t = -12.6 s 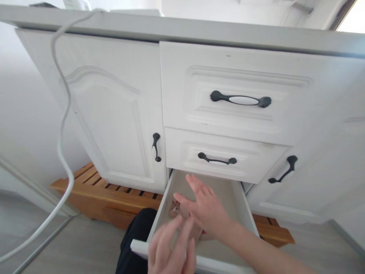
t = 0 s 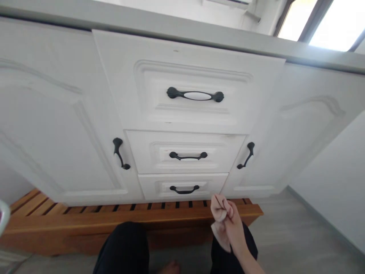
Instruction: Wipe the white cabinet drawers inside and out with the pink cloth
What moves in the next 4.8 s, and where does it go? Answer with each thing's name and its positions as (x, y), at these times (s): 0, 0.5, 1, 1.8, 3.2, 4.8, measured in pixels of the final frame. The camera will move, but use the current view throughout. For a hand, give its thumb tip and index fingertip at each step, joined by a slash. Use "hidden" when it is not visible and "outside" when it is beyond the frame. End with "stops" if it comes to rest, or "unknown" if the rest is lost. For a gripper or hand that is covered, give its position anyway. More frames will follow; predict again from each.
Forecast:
pink printed cloth: (221, 221) (198, 251) outside outside (188, 259) (164, 270)
right hand: (221, 211)/(221, 201) (198, 271)/(193, 252) outside outside unknown

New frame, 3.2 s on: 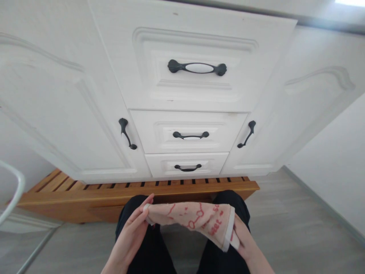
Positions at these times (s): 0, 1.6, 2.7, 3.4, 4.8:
pink printed cloth: (193, 218) (174, 224) (191, 223) (192, 225) (186, 228)
left hand: (148, 208)/(151, 207) (130, 218)/(131, 208) (156, 215)/(153, 198) (157, 219)/(159, 209) (185, 224)/(184, 211)

